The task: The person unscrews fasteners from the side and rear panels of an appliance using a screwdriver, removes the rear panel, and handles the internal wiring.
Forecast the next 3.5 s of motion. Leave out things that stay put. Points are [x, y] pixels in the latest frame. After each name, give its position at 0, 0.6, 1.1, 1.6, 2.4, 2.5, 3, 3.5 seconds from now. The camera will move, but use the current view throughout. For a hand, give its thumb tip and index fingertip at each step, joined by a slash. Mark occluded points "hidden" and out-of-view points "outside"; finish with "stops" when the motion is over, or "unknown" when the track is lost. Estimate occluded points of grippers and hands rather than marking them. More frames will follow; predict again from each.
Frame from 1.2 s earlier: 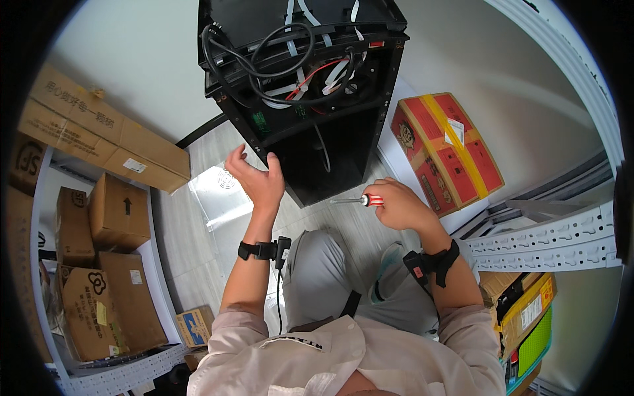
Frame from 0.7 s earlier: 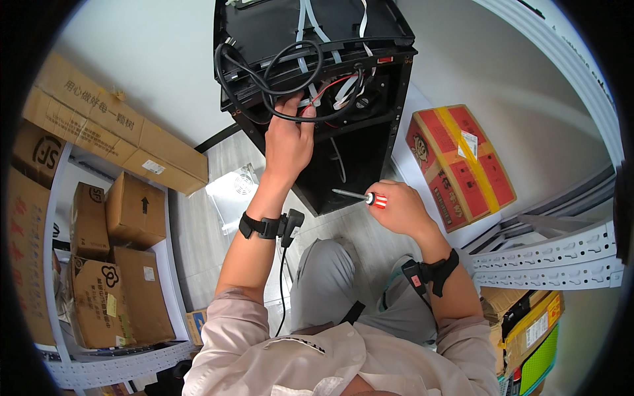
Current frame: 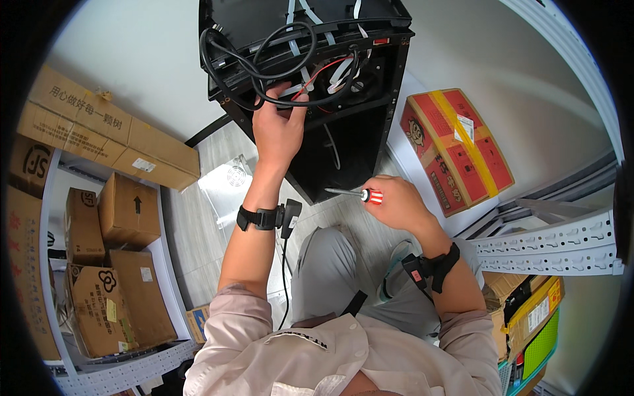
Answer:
red and white screwdriver: [365, 195] [365, 197] [371, 194] [382, 177] [422, 100] [411, 91] [394, 79] [392, 75]
black power cord: [258, 74] [259, 75] [254, 76] [249, 75] [245, 78] [245, 81] [242, 88] [236, 91]
white ribbon cable with black connector: [349, 73] [349, 73] [349, 73] [349, 73] [361, 84] [363, 81] stops
left hand: [305, 97]/[289, 86] [302, 104]/[289, 86] [299, 107]/[278, 87] [347, 99]/[353, 102] [351, 87]/[353, 86] [355, 88]/[355, 85] [358, 94]/[353, 87] [350, 81]/[353, 83]
right hand: [367, 200]/[370, 193] [368, 202]/[368, 195] [374, 200]/[375, 193] [382, 184]/[384, 178] [397, 96]/[394, 97] [387, 85]/[383, 88] [370, 75]/[364, 75] [367, 75]/[361, 75]

